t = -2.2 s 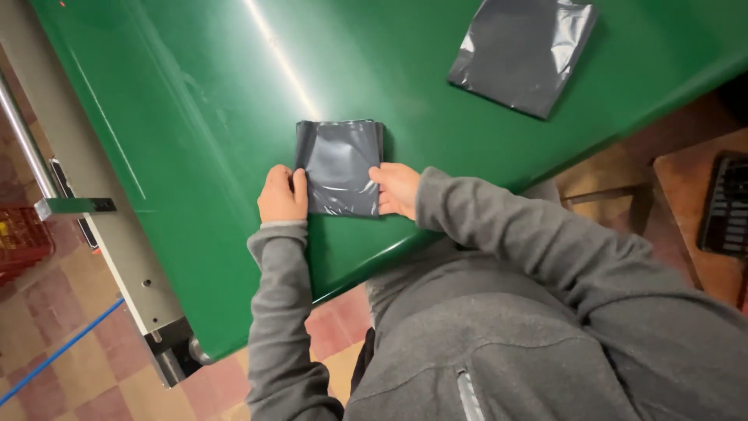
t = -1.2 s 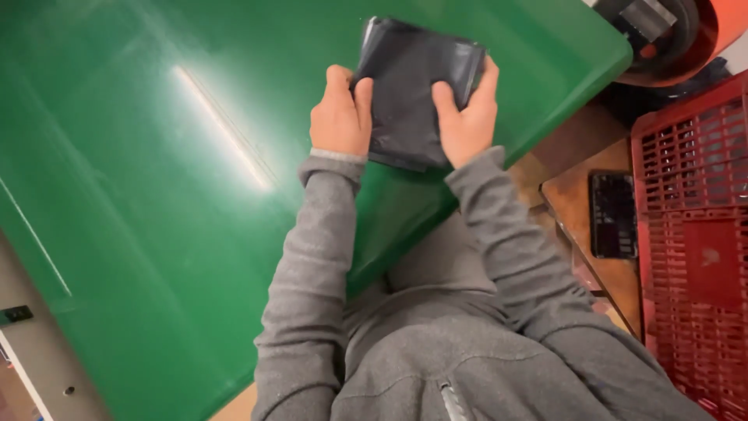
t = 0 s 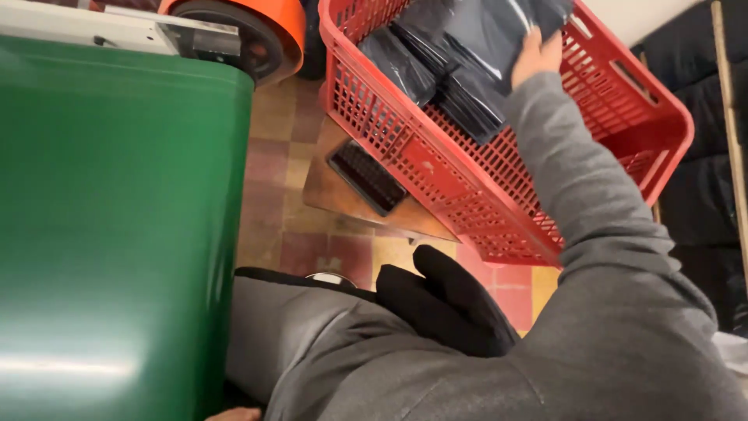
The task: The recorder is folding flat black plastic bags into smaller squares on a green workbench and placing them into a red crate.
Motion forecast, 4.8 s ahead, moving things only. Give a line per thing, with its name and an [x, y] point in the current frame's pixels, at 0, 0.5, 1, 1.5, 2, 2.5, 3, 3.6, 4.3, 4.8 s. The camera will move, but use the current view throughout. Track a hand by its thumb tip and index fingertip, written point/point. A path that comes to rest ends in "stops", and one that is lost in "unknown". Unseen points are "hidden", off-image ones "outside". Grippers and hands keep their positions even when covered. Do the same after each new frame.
black plastic bag: [500, 29] [438, 51] hidden hidden hidden hidden hidden hidden hidden hidden
black plastic bag: hidden hidden [115, 253] [132, 324] [166, 293] [165, 296] [121, 317] [138, 313] [171, 298] [176, 304]
right hand: [530, 25]/[543, 19] [475, 41]/[516, 37] [271, 320]/[211, 302] [164, 286]/[148, 288] [17, 283]/[4, 275] [29, 280]/[3, 269] outside [123, 307]/[101, 318] [181, 339]/[179, 338] [123, 366]/[117, 356]

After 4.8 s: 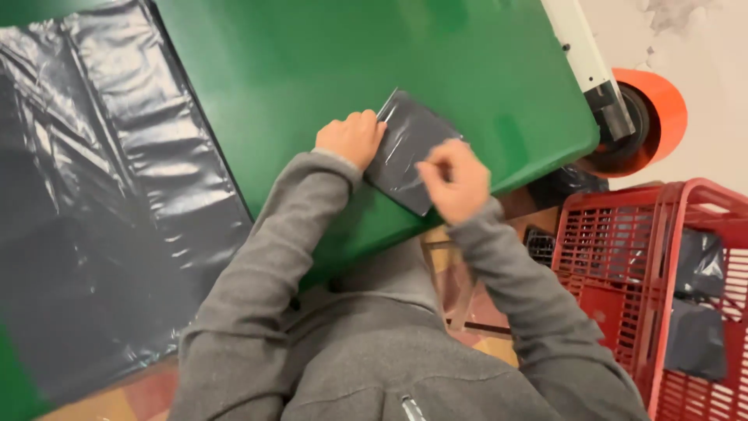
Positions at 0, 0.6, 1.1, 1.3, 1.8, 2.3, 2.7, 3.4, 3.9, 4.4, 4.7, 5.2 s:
black plastic bag: [411, 150] [462, 132] [443, 153] [443, 153] [443, 153] [443, 153] [443, 153] [443, 153] [443, 153] [443, 153] [443, 153] hidden
black plastic bag: [105, 193] [105, 193] [79, 246] [42, 304] [174, 139] [168, 130] [185, 133] [187, 136] [222, 149] [223, 173] [232, 171] [494, 82]
left hand: [385, 127]/[369, 129] [196, 320]/[189, 342] [51, 380]/[54, 368] outside [34, 124]/[68, 132] [72, 151]/[69, 142] [126, 136]/[97, 117] [62, 176]/[56, 150] [201, 239]/[192, 243] [158, 187]/[172, 199] [201, 169]/[176, 174] [463, 67]/[450, 53]
right hand: [427, 166]/[439, 159] [364, 191]/[353, 147] [240, 296]/[202, 288] [247, 321]/[220, 307] [259, 90]/[247, 103] [260, 109]/[277, 104] [234, 73]/[234, 44] [280, 151]/[267, 144] [231, 230]/[201, 212] [259, 189]/[247, 185] [266, 182]/[261, 182] [534, 82]/[576, 62]

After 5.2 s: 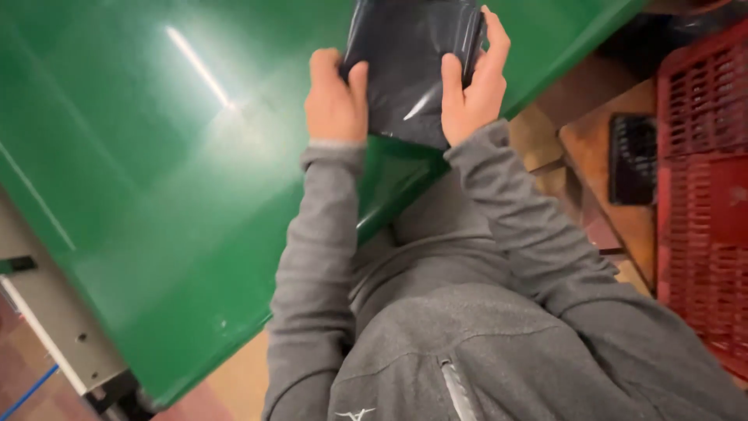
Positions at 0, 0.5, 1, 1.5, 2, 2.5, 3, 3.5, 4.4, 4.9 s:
black plastic bag: [411, 68] [430, 66] [615, 14] outside outside hidden hidden hidden hidden hidden
black plastic bag: hidden hidden hidden hidden outside outside [381, 90] [397, 100] [394, 96] [386, 88]
left hand: [357, 71]/[337, 60] [422, 45]/[390, 40] [585, 55]/[609, 22] unknown
right hand: [440, 61]/[480, 20] [471, 56]/[503, 7] outside outside outside [532, 146]/[507, 90] [557, 122]/[545, 109] outside [436, 18]/[428, 13] [469, 79]/[462, 74]

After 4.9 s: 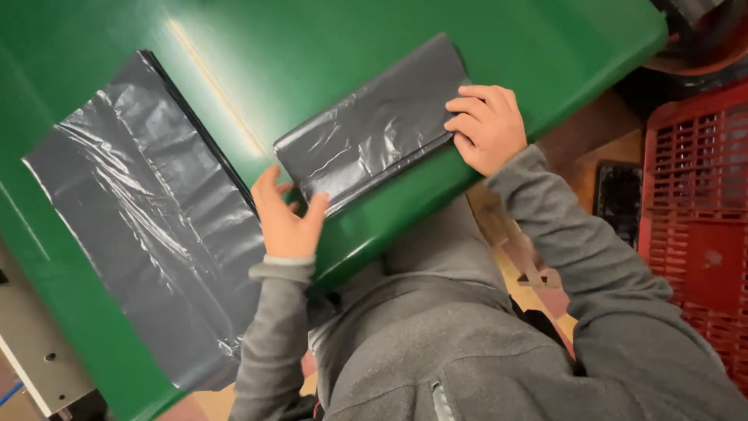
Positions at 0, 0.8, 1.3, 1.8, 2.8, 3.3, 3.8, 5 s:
black plastic bag: [374, 123] [407, 142] [429, 125] [444, 113] [448, 123] stops
black plastic bag: [146, 222] [146, 222] [146, 222] [146, 222] [146, 238] [183, 197] [177, 187] [215, 227]
left hand: [316, 196]/[274, 166] [335, 111]/[370, 129] [370, 125]/[355, 132] [260, 344]/[266, 342] outside [67, 208]/[50, 203] [86, 191]/[122, 180] [161, 256]/[181, 255]
right hand: [458, 130]/[452, 126] [430, 181]/[417, 174] [376, 161]/[377, 144] [362, 196]/[348, 141] [210, 176]/[200, 149] [185, 121]/[169, 86] [150, 109]/[152, 100] [231, 282]/[210, 284]

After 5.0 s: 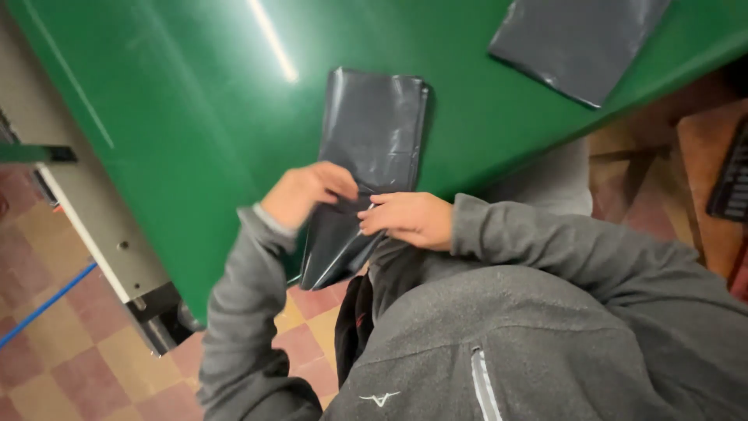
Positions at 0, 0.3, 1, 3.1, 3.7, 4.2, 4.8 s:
black plastic bag: [366, 170] [360, 149] [591, 105] outside hidden hidden hidden
black plastic bag: hidden hidden hidden hidden outside [662, 89] [572, 99]
left hand: [335, 189]/[347, 193] [323, 161]/[321, 167] [539, 103]/[533, 91] unknown
right hand: [388, 234]/[367, 231] [405, 158]/[387, 157] [661, 131]/[734, 101] outside outside [734, 227]/[731, 181] outside

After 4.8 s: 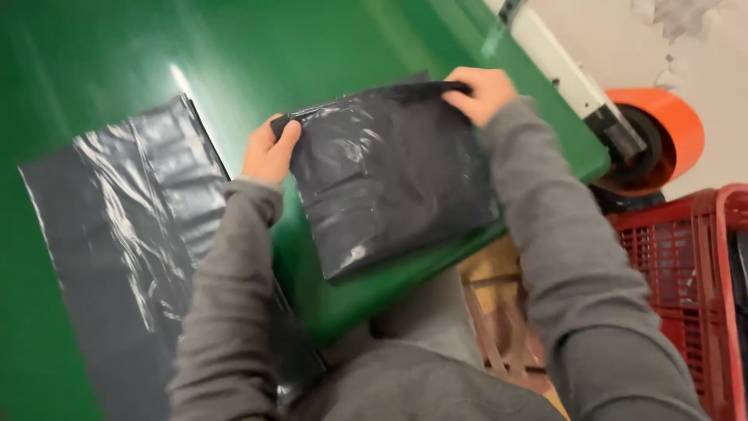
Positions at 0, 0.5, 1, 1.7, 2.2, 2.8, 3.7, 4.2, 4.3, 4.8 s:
black plastic bag: [392, 175] [385, 188] [388, 158] [410, 178] [398, 196] [405, 177] [431, 194] stops
black plastic bag: [134, 257] [134, 257] [134, 257] [134, 257] [134, 257] [134, 257] [134, 257] [185, 266] [192, 246] [235, 202]
left hand: [300, 132]/[298, 140] [307, 142]/[292, 139] [373, 197]/[368, 155] [336, 216]/[342, 180] [391, 248]/[382, 249] [385, 165]/[361, 168] [174, 404]/outside outside [17, 403]/[57, 396] [130, 168]/[119, 164]
right hand: [448, 102]/[449, 91] [410, 114]/[415, 96] [412, 91]/[412, 77] [484, 198]/[481, 189] [413, 249]/[402, 226] [444, 191]/[433, 178] [336, 286]/[307, 239] [313, 344]/[293, 339] [329, 297]/[313, 291] [260, 124]/[260, 107]

